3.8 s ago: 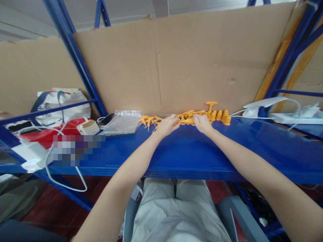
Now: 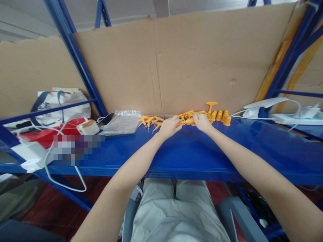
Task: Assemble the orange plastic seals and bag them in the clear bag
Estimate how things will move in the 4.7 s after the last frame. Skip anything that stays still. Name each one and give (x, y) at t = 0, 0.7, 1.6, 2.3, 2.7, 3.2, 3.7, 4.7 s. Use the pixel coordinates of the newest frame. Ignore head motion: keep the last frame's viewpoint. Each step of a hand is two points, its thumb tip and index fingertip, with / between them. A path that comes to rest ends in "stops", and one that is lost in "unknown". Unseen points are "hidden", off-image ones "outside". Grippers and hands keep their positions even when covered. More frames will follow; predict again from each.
orange T-handle corkscrew with sleeve: (187, 121) (186, 122) (182, 122) (199, 106) (187, 110) (187, 114) stops
left hand: (181, 124)/(180, 124) (179, 124)/(179, 124) (174, 124)/(177, 119) (167, 127)/(169, 116) (167, 129)/(167, 123) (166, 129)/(166, 125) (164, 128)/(164, 126) (163, 128)/(165, 127)
right hand: (194, 114)/(191, 120) (191, 116)/(192, 123) (186, 119)/(187, 121) (196, 108)/(198, 104) (186, 115)/(185, 113) (186, 121)/(185, 117) (190, 121)/(187, 116) (186, 117)/(184, 117)

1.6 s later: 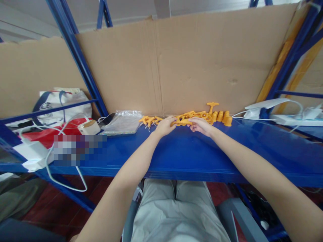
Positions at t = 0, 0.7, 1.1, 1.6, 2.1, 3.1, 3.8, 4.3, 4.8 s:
orange T-handle corkscrew with sleeve: (183, 122) (200, 106) (187, 111) (188, 115) stops
orange T-handle with metal spiral: hidden hidden hidden (160, 122) (162, 125) (163, 126) (165, 126) stops
left hand: (175, 124)/(178, 120) (168, 127)/(169, 117) (167, 130)/(168, 124) (167, 129)/(166, 126) (165, 128)/(165, 127) (164, 128)/(166, 127) (165, 128)/(167, 129) (164, 127)/(169, 126) (163, 129)/(167, 125)
right hand: (186, 119)/(188, 121) (197, 109)/(199, 104) (186, 116)/(186, 114) (186, 122)/(186, 117) (191, 122)/(188, 117) (187, 117)/(185, 118) (187, 119)/(185, 118) (201, 113)/(198, 110) unknown

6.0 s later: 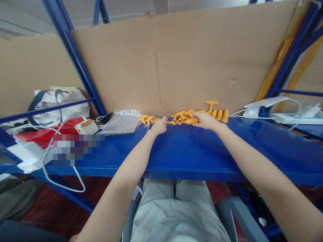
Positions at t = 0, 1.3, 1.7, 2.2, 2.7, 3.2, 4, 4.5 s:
orange plastic sleeve: (192, 121) (187, 123) (187, 123) (187, 122) stops
left hand: (163, 125)/(167, 121) (173, 126)/(174, 123) (172, 125)/(174, 122) (172, 125)/(173, 120) (174, 125)/(173, 120) (175, 124)/(172, 120) stops
right hand: (195, 123)/(192, 119) (185, 122)/(188, 123) (185, 122)/(186, 122) (188, 121)/(189, 122) (188, 117)/(190, 122) (187, 121)/(190, 121) (187, 116)/(189, 124) (188, 122)/(187, 118)

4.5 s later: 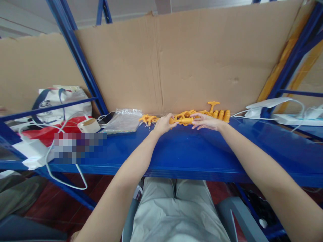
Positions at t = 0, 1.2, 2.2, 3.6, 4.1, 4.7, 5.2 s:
orange T-handle with metal spiral: (174, 120) (175, 117) (183, 112) stops
left hand: (177, 122)/(173, 119) (168, 116)/(167, 111) (161, 126)/(161, 123) (157, 126)/(158, 121) (157, 126)/(160, 122) (156, 124)/(157, 121) (156, 123)/(157, 120)
right hand: (190, 122)/(188, 118) (189, 114)/(194, 115) (186, 119)/(186, 116) (184, 117)/(181, 118) (184, 118)/(181, 118) (214, 104)/(212, 102) (225, 121)/(226, 114)

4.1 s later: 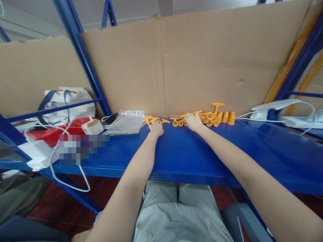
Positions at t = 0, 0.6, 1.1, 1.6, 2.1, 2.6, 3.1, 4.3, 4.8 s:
orange T-handle with metal spiral: (163, 121) (164, 124) (162, 120) (163, 125) (164, 125) (167, 123) (170, 121) (175, 123) (178, 125)
orange plastic sleeve: (232, 118) (233, 119) (234, 119) (234, 120) (230, 124) (230, 124) (212, 111) (194, 124) (193, 125)
left hand: (160, 128)/(163, 123) (159, 125)/(160, 122) (159, 124)/(159, 122) (163, 118)/(163, 119) (164, 121)/(164, 119) (167, 127)/(166, 126) (167, 124)/(167, 122) (173, 124)/(174, 121) (176, 126)/(177, 124)
right hand: (187, 120)/(184, 120) (218, 105)/(216, 104) (230, 123)/(231, 116) (230, 120)/(232, 117) (226, 124)/(228, 123) (225, 126)/(229, 124) (210, 115)/(210, 109) (193, 127)/(190, 125) (193, 127)/(190, 126)

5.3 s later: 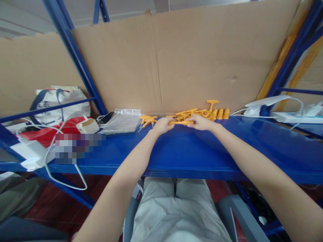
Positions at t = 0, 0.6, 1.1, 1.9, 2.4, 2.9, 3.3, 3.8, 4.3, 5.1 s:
right hand: (187, 125)/(184, 125) (187, 124)/(185, 119) (186, 118)/(186, 119) (187, 116)/(187, 123) (187, 122)/(186, 118) (186, 118)/(186, 122) (187, 120)/(185, 118) stops

